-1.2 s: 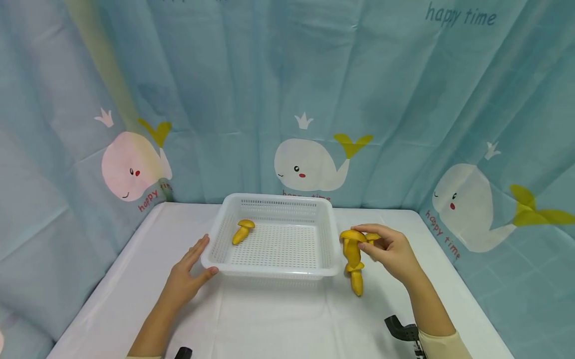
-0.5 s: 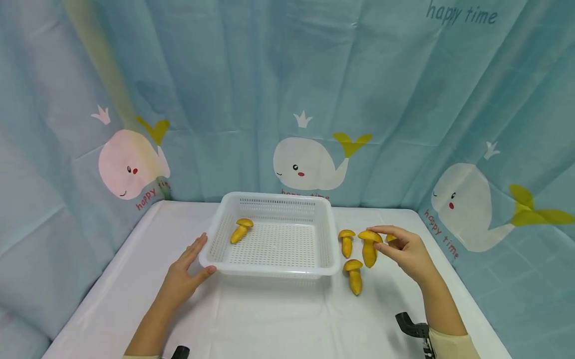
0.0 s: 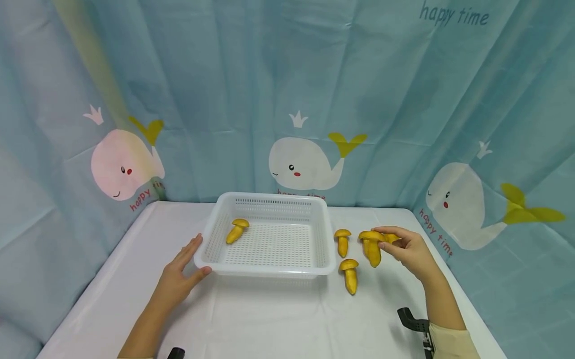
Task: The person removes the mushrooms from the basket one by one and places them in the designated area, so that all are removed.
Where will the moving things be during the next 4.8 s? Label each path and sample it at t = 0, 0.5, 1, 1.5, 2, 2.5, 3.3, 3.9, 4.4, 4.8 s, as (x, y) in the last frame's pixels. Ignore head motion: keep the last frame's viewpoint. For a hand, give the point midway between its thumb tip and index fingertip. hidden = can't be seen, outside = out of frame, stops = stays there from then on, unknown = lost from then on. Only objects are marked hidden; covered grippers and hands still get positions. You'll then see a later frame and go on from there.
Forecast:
yellow mushroom: (373, 247) (376, 251) (378, 256) (377, 261) (377, 267) (377, 271) stops
right hand: (373, 239) (376, 242) (376, 247) (374, 253) (373, 257) (372, 261) (371, 264) (372, 265) (374, 263) (377, 254)

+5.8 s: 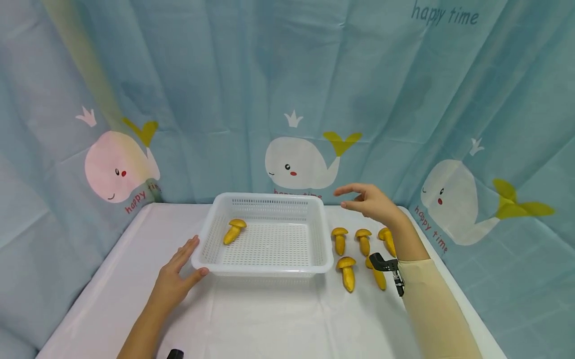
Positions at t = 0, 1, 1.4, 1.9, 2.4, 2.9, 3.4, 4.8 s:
yellow mushroom: (234, 231) (234, 231) (234, 231) (234, 231) (234, 231) (234, 231) (232, 231) (228, 211)
right hand: (333, 200) (269, 192) (249, 192) (236, 204) (228, 213) (227, 223) (230, 226) (223, 204)

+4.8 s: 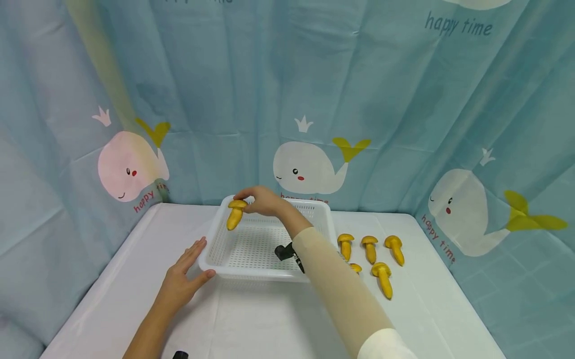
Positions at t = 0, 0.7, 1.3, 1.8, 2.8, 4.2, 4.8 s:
yellow mushroom: (236, 213) (251, 216) (283, 225) (313, 234) (375, 250) (405, 269) (409, 277)
right hand: (231, 206) (245, 207) (279, 215) (310, 223) (374, 241) (402, 261) (405, 268)

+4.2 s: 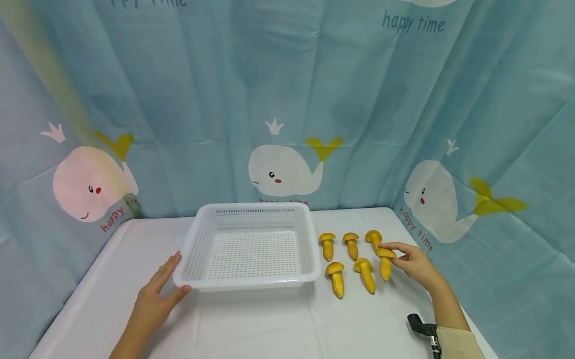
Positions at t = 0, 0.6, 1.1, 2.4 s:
yellow mushroom: (385, 263) (390, 271) stops

